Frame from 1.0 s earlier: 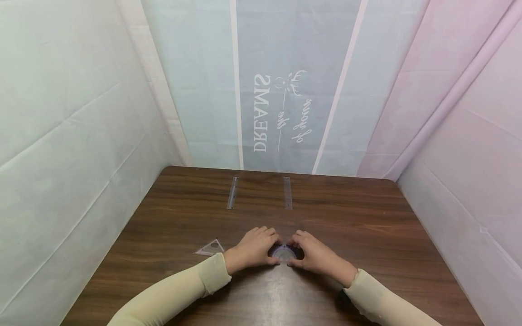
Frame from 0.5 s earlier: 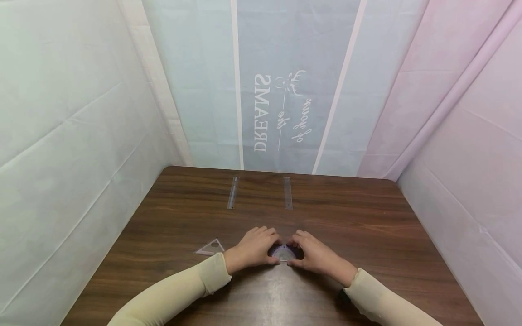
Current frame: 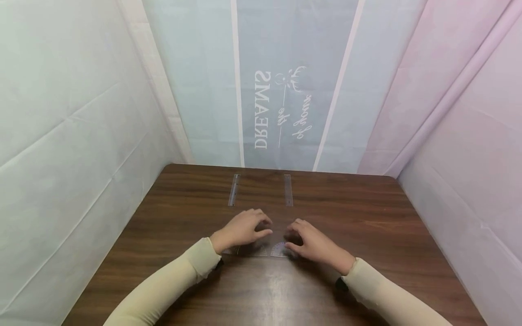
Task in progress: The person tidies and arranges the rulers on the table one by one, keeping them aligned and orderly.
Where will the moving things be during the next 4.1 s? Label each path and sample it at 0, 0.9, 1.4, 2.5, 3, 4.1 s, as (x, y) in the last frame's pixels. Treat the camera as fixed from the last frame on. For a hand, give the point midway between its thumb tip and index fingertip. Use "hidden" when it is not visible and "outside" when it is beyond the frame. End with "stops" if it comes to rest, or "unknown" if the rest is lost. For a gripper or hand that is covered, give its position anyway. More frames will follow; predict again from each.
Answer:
left hand: (275, 230) (242, 186) (238, 180) stops
right hand: (289, 241) (259, 206) (248, 200) (237, 201) stops

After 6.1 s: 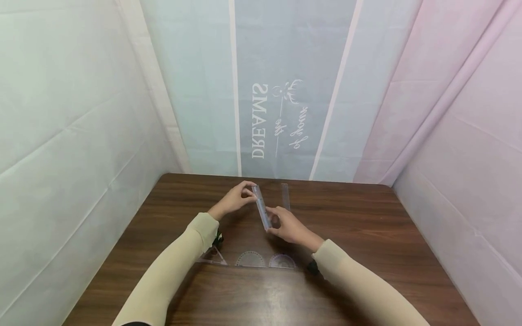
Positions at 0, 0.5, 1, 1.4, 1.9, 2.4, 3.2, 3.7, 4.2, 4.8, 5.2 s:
clear bluish straight ruler: (262, 208) (274, 215) (289, 227) (299, 233) (303, 241) (304, 243) stops
left hand: (259, 193) (273, 200) (288, 210) (298, 217) (304, 225) (304, 228) (304, 229) (304, 230) (304, 230) (303, 230) (302, 221)
right hand: (269, 221) (282, 230) (297, 241) (307, 249) (311, 258) (311, 261) (310, 260) (310, 260) (311, 261) (311, 261) (311, 242)

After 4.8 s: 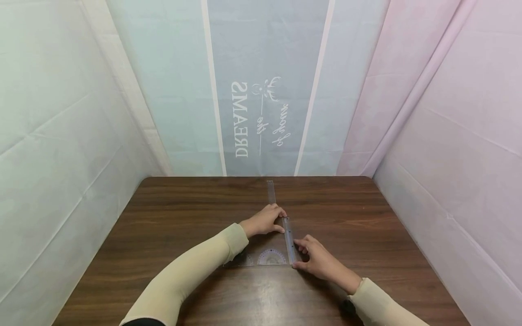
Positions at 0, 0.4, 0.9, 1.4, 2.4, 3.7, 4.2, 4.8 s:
left hand: (289, 226) (288, 218) (278, 199) (273, 191) (272, 187) stops
right hand: (297, 257) (297, 238) (287, 216) (281, 206) stops

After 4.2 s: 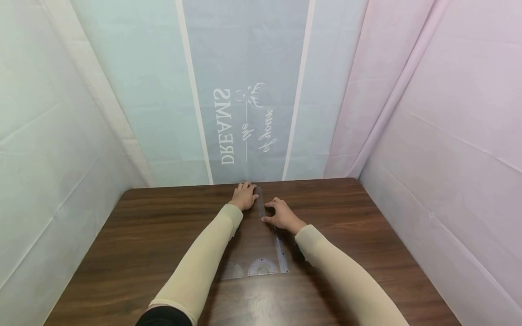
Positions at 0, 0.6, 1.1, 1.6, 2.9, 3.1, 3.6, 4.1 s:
clear grayish straight ruler: (261, 204) (261, 204) (259, 203) (257, 202) (262, 209) (265, 211) (276, 217) (284, 226)
left hand: (260, 191) (259, 189) (256, 190) (255, 189) (260, 191) (264, 193) (274, 201) (283, 209)
right hand: (266, 214) (266, 214) (266, 215) (265, 213) (271, 220) (274, 222) (286, 230) (294, 239)

